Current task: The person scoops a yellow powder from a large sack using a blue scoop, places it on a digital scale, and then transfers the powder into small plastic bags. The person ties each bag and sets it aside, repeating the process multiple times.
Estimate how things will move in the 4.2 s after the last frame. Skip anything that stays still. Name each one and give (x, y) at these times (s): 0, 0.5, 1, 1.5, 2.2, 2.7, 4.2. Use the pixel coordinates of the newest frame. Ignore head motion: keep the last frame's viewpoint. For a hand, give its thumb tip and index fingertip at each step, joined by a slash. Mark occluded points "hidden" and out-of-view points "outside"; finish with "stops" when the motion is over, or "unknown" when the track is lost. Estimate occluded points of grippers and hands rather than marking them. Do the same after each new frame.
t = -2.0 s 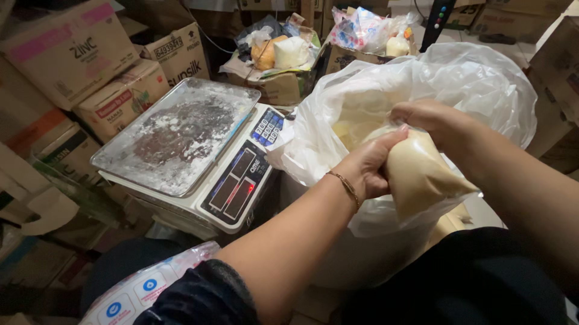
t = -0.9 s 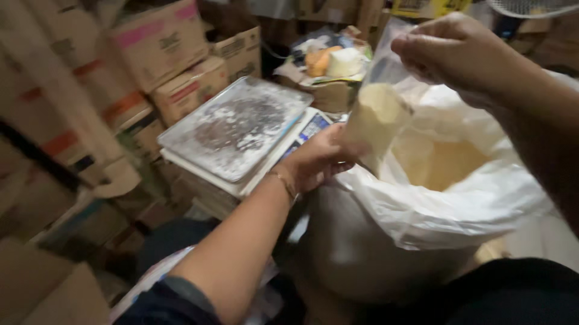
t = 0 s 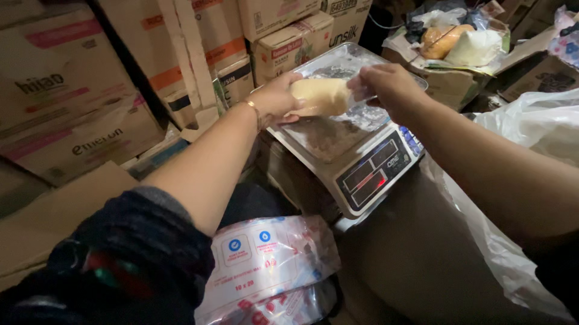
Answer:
small clear bag of yellow powder: (318, 97) (332, 108) (352, 115) stops
blue plastic scoop: hidden hidden hidden hidden outside (476, 118) (503, 121)
left hand: (302, 106)/(304, 81) (308, 123)/(319, 89) (433, 204)/(459, 168) (512, 302)/(517, 248) (474, 258)/(489, 204) (395, 189)/(401, 150) (394, 177)/(403, 139)
right hand: (365, 69)/(354, 83) (373, 91)/(366, 113) (517, 154)/(515, 151) (516, 201)/(517, 199) outside (505, 127)/(495, 131) (544, 150)/(533, 156)

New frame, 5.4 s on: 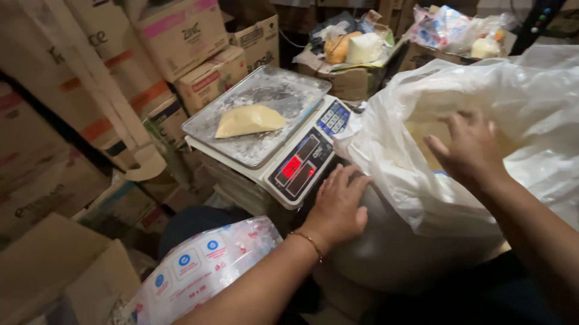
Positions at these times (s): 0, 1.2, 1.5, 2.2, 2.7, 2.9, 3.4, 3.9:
small clear bag of yellow powder: (250, 121) (256, 106) (254, 73) (258, 102) (312, 120) (349, 158) (362, 190) (366, 197)
left hand: (365, 211)/(368, 178) (269, 61)/(270, 58) (228, 16)/(220, 16) (242, 72)/(237, 67) (329, 67)/(315, 59) (365, 107)/(353, 98) (406, 163)/(409, 154) (384, 147)/(394, 160)
right hand: (427, 138)/(440, 116) (287, 84)/(284, 91) (262, 18)/(264, 12) (278, 53)/(276, 48) (354, 83)/(346, 44) (357, 122)/(354, 120) (366, 144)/(375, 150) (412, 123)/(402, 120)

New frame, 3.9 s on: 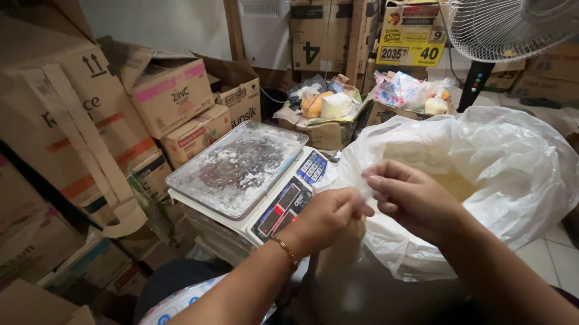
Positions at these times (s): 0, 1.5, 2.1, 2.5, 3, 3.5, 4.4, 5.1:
small clear bag of yellow powder: (342, 248) hidden (350, 215) (347, 214) (490, 105) (395, 212) (403, 235) (402, 234)
left hand: (355, 202)/(365, 212) (397, 178)/(397, 186) (382, 188)/(379, 197) (365, 191)/(357, 186) (418, 88)/(422, 90) (392, 167)/(386, 173) (403, 191)/(403, 190) (415, 199)/(409, 187)
right hand: (374, 180)/(367, 177) (353, 183)/(357, 181) (368, 161)/(362, 168) (394, 179)/(397, 191) (405, 139)/(398, 151) (408, 179)/(411, 178) (407, 193)/(411, 193) (415, 203)/(414, 200)

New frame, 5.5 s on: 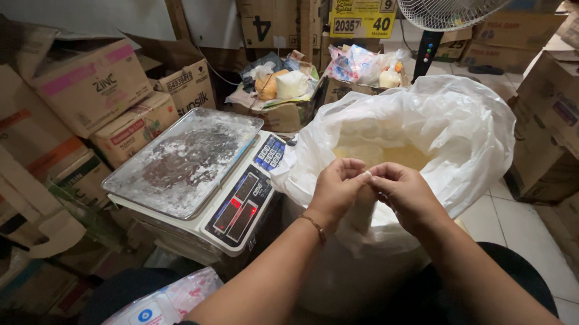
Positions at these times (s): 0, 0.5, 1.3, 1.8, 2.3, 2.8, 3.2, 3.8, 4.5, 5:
small clear bag of yellow powder: (360, 210) (358, 211) (361, 209) (385, 200) (478, 168) (544, 193) (471, 233) (471, 233) hidden hidden
left hand: (367, 175)/(361, 166) (366, 172)/(365, 166) (370, 175)/(370, 180) (377, 160)/(389, 169) (410, 139)/(399, 130) (436, 247)/(426, 190) (426, 240)/(424, 191) (430, 239)/(422, 185) (299, 178)/(298, 161) (190, 199)/(160, 158)
right hand: (370, 176)/(368, 176) (370, 184)/(376, 176) (373, 167)/(375, 179) (393, 132)/(396, 148) (487, 151)/(445, 145) (558, 177)/(541, 178) (467, 221)/(467, 238) (486, 214)/(484, 218) (345, 153)/(340, 161) (234, 284)/(228, 282)

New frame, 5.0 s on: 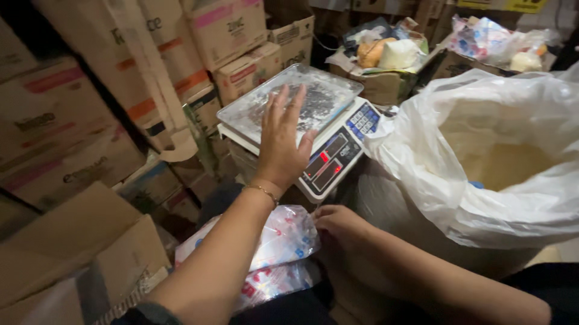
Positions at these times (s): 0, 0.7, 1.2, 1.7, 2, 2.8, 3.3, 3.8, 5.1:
printed pack of plastic bags: (258, 242) (260, 240) (268, 235) (268, 239) (266, 240) (259, 240) (253, 220) stops
small clear plastic bag: hidden hidden hidden hidden hidden (351, 180) (443, 180) (418, 189) (319, 92)
left hand: (312, 131)/(301, 86) (312, 138)/(300, 97) (338, 163)/(341, 158) (312, 206)/(304, 204) (306, 214)/(307, 210) (301, 210)/(297, 203) (443, 152)/(430, 164) (408, 132)/(404, 136) (302, 88)/(298, 81)
right hand: (314, 224)/(308, 221) (315, 220)/(312, 221) (327, 209)/(324, 207) (311, 219)/(311, 224) (317, 208)/(320, 212) (394, 142)/(395, 144) (468, 115)/(463, 117) (458, 146)/(448, 146) (357, 70)/(355, 66)

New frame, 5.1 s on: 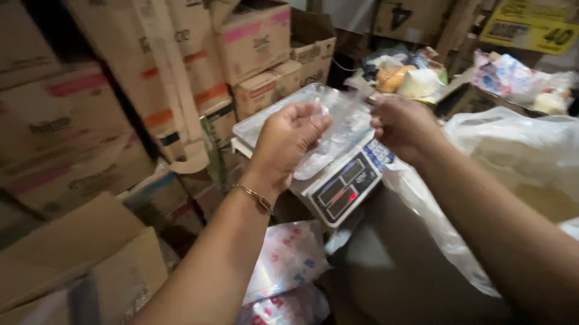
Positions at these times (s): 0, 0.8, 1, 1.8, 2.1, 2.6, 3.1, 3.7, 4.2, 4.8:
small clear plastic bag: (339, 122) (441, 182) (436, 196) (424, 230) (401, 205) (419, 161) (487, 93) (492, 183) (511, 181) (509, 185)
clear plastic cup: hidden hidden hidden (486, 193) (489, 205) (502, 213) (499, 185) outside outside outside
left hand: (326, 119)/(320, 111) (469, 155)/(425, 133) (439, 164)/(427, 143) (421, 199)/(441, 202) (386, 183)/(403, 180) (397, 133)/(418, 130) (451, 91)/(471, 81) (506, 155)/(512, 154) (538, 149)/(531, 152) (537, 144)/(536, 150)
right hand: (378, 103)/(375, 99) (467, 175)/(473, 184) (467, 184)/(481, 178) (471, 188)/(471, 166) (485, 213)/(494, 184) (480, 195)/(483, 198) (507, 197)/(495, 191) outside outside outside

